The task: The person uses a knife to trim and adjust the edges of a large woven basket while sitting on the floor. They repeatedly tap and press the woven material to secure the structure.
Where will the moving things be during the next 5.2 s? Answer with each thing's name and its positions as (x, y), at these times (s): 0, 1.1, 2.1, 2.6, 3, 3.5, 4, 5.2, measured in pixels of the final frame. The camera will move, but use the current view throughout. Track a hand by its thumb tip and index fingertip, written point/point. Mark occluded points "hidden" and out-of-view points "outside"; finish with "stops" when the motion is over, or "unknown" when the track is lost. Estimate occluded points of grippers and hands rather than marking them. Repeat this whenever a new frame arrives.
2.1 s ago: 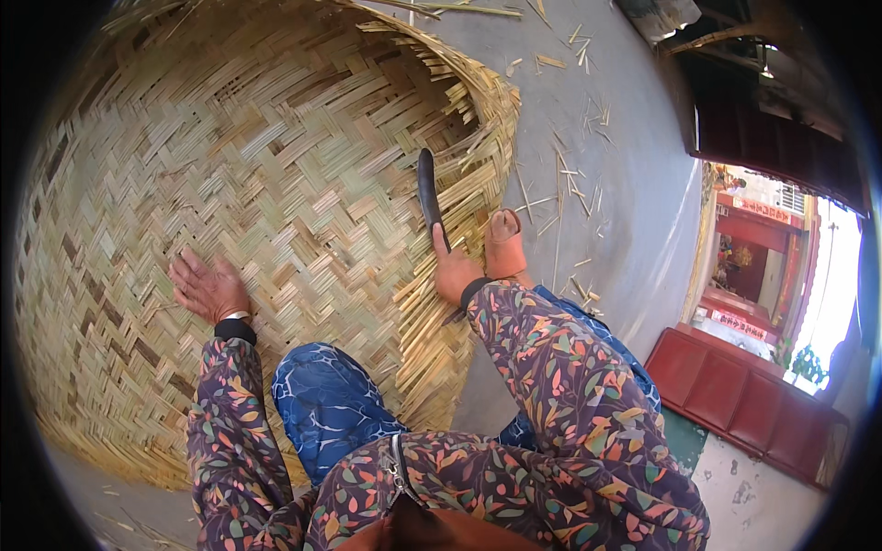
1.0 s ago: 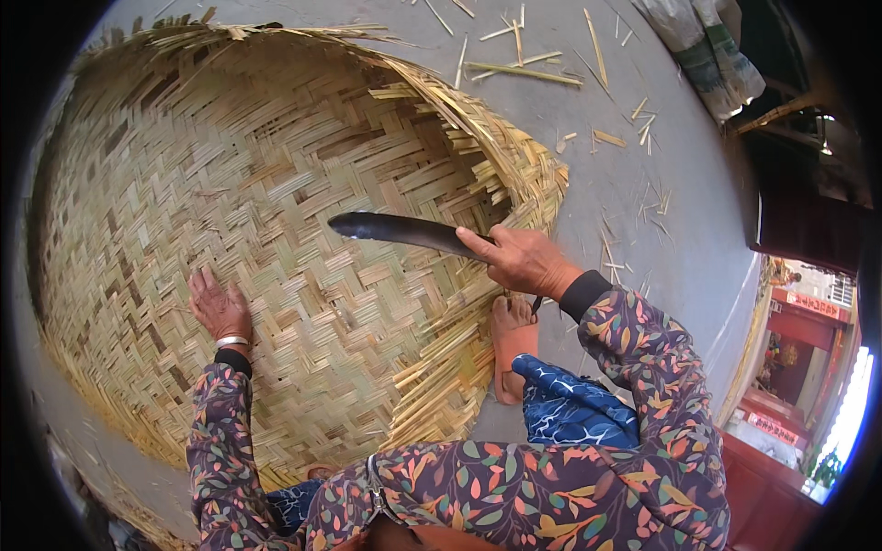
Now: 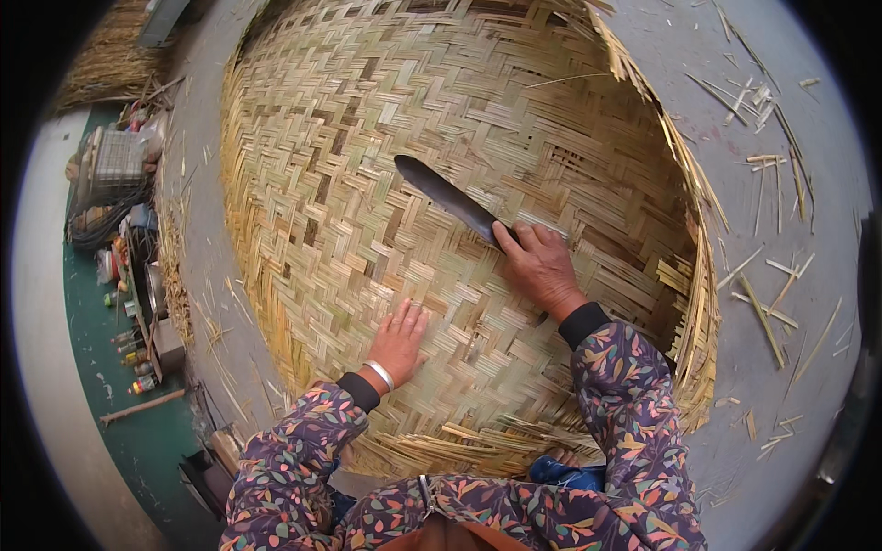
long dark-bladed knife: (466, 209) (484, 197) (393, 428) (437, 420) (434, 422) (435, 423) (435, 425) hidden
left hand: (424, 358)/(424, 313) (428, 333)/(431, 305) (428, 453)/(396, 439) (384, 429)/(382, 420) (372, 419)/(378, 417) (378, 410)/(377, 402) (370, 406)/(371, 404) (363, 406)/(369, 408)
right hand: (513, 257)/(500, 227) (525, 245)/(508, 209) (432, 461)/(394, 437) (477, 446)/(449, 422) stops

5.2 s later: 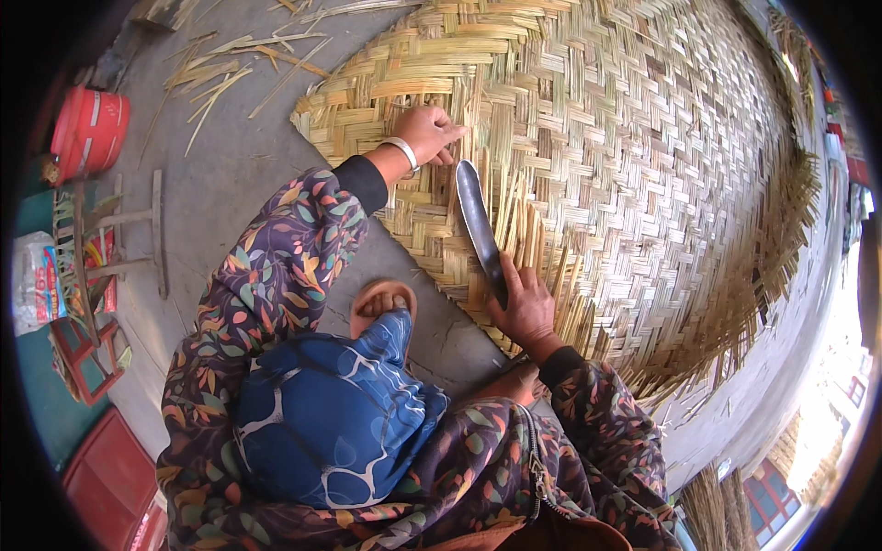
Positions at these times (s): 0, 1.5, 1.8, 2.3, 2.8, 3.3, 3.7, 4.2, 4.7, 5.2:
long dark-bladed knife: hidden (482, 236) (528, 174) (500, 132) stops
left hand: (466, 129)/(452, 135) (441, 134)/(441, 132) (426, 141)/(429, 133) (433, 213)/(433, 185) stops

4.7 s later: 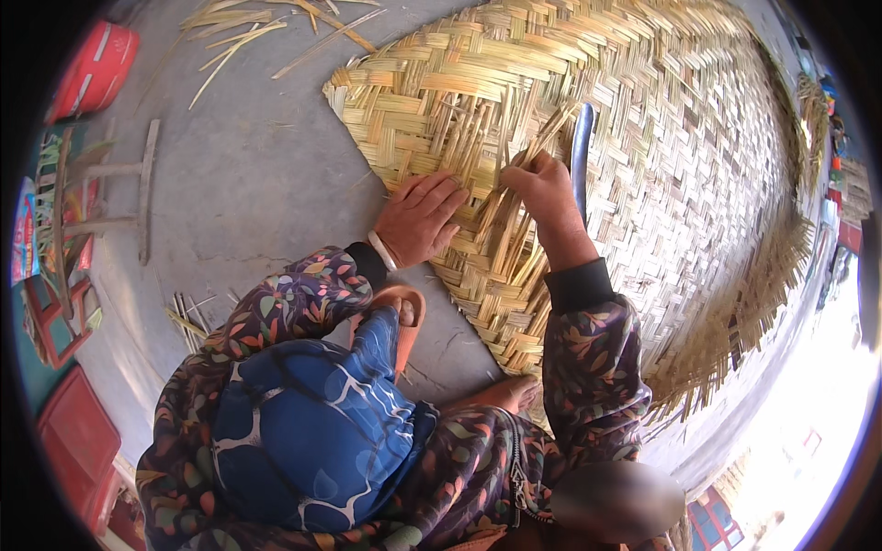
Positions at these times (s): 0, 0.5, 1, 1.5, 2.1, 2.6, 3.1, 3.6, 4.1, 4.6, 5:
left hand: (454, 226)/(465, 192) (459, 187)/(474, 169) (477, 176)/(478, 167) (471, 168)/(474, 161) (475, 174)/(480, 157) (464, 168)/(475, 160) (464, 171)/(467, 165) (439, 202)/(442, 175) (438, 224)/(441, 184) (440, 226)/(450, 190) (439, 223)/(453, 190)
right hand: (503, 170)/(512, 173) (503, 160)/(501, 161) (502, 163)/(506, 163) (500, 163)/(490, 163) (497, 160)/(481, 166) (495, 165)/(485, 171) (480, 184)/(483, 185) (472, 167)/(483, 171) (466, 166)/(487, 175) (473, 169)/(472, 173) (474, 166)/(474, 170)

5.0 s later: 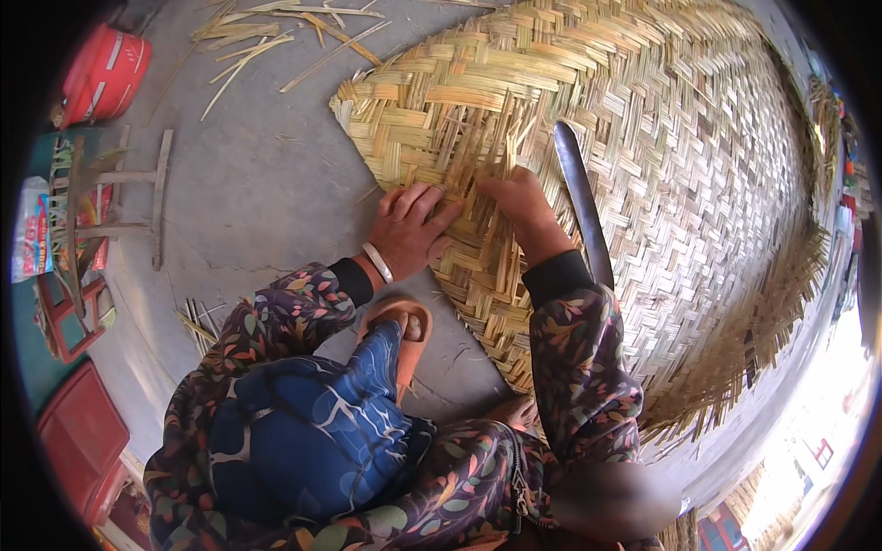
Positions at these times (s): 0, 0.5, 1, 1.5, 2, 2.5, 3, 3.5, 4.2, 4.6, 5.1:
long dark-bladed knife: (584, 205) (584, 205) (584, 205) (584, 205) (585, 209) (619, 212) (511, 227) (505, 204) (501, 199) (502, 198) (496, 225)
short pale reed strip: (510, 154) (516, 160) (530, 126) (544, 88) stops
left hand: (446, 239)/(460, 206) (447, 240)/(459, 207) (458, 205)/(462, 178) (491, 181)/(481, 181) (486, 177)/(466, 173) (487, 172)/(463, 164) (486, 168)/(471, 174) (490, 153)/(480, 164) (495, 150)/(482, 162) (496, 152)/(477, 161) (485, 165)/(475, 181)
right hand: (481, 181)/(482, 185) (482, 189)/(481, 185) (488, 161)/(480, 156) (597, 165)/(603, 152) (589, 273)/(607, 229) (618, 279)/(645, 235) (521, 316)/(529, 267) (495, 262)/(507, 229) (483, 253)/(499, 215) (487, 234)/(503, 220) (491, 129)/(493, 143)

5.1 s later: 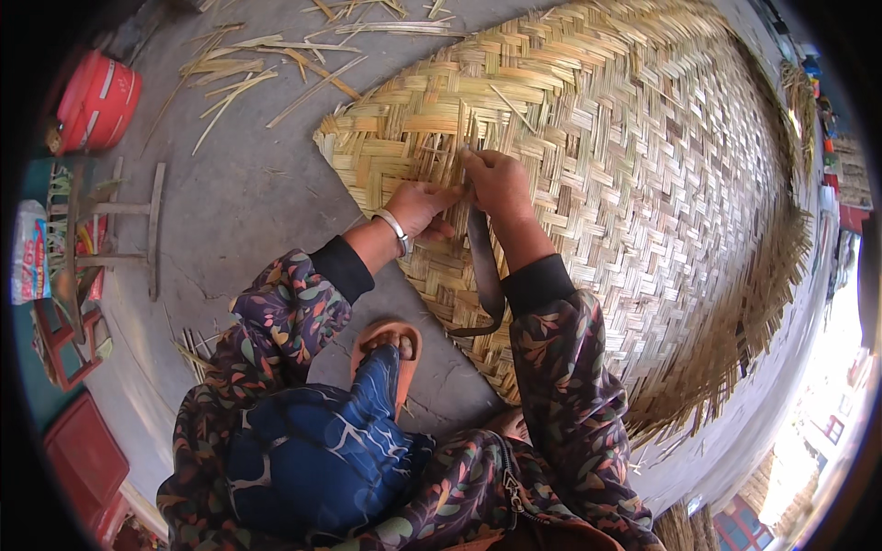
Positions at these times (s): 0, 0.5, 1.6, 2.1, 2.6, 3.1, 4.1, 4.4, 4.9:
long dark-bladed knife: (480, 241) (480, 241) (480, 241) (480, 241) (480, 241) (475, 213) (478, 213) (503, 302) (530, 332)
left hand: (462, 187)/(453, 204) (457, 182)/(453, 210) (459, 190)/(454, 212) (455, 191)/(454, 211) (458, 181)/(452, 208) (471, 179)/(464, 194) (464, 205)/(433, 170) (465, 205)/(437, 178) (479, 206)/(477, 181)
right hand: (465, 153)/(468, 166) (457, 147)/(462, 165) (464, 171)/(464, 187) (458, 177)/(466, 191) (457, 180)/(467, 178) (463, 261)/(484, 230) (477, 268)/(486, 258) (529, 372)/(533, 340) (553, 419)/(556, 368)

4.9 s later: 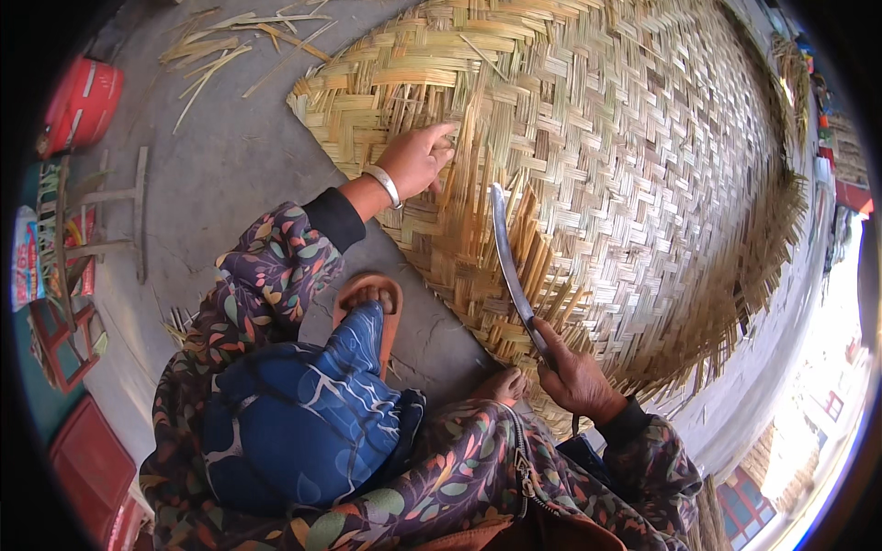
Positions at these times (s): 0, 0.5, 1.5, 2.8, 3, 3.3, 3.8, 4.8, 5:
long dark-bladed knife: (513, 278) (486, 265) (477, 226) (463, 201) (463, 193) (462, 197) (463, 205) (522, 285) (540, 277)
left hand: (453, 153)/(450, 131) (473, 168)/(455, 166) (448, 176)/(425, 186) (457, 202)/(454, 218) (455, 213)/(453, 228) (453, 170)/(443, 184) (454, 185)/(424, 186) (455, 183)/(422, 175) (457, 159)/(435, 159)
right hand: (544, 372)/(544, 316) (525, 367)/(522, 306) (504, 299)/(499, 255) (458, 253)/(472, 214) (461, 256)/(473, 214) (459, 257)/(472, 214) (454, 254)/(471, 213) (555, 361)/(548, 313) (581, 375)/(571, 320)

